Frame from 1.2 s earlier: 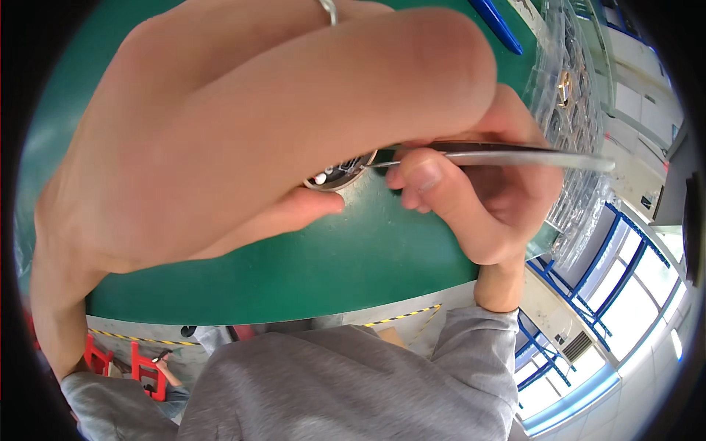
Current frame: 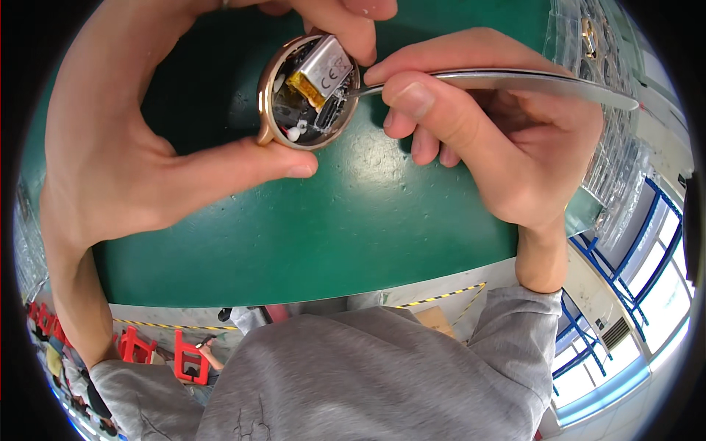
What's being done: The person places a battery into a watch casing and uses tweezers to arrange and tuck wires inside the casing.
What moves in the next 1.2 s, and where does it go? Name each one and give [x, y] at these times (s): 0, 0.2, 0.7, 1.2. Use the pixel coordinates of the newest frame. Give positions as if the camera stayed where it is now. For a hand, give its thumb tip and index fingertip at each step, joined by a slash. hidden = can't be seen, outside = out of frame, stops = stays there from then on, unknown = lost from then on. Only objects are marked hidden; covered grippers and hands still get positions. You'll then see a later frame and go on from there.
round gold watch casing with battery: [310, 93] [311, 98] [304, 95] [243, 32]
metal tweezers: [496, 79] [494, 77] [498, 72] [477, 54]
left hand: [269, 172]/[298, 7] [272, 175]/[301, 0] [293, 186]/[323, 5] [324, 54]/[312, 52]
right hand: [413, 84]/[393, 71] [409, 82]/[386, 71] [421, 80]/[391, 81] [372, 60]/[346, 25]

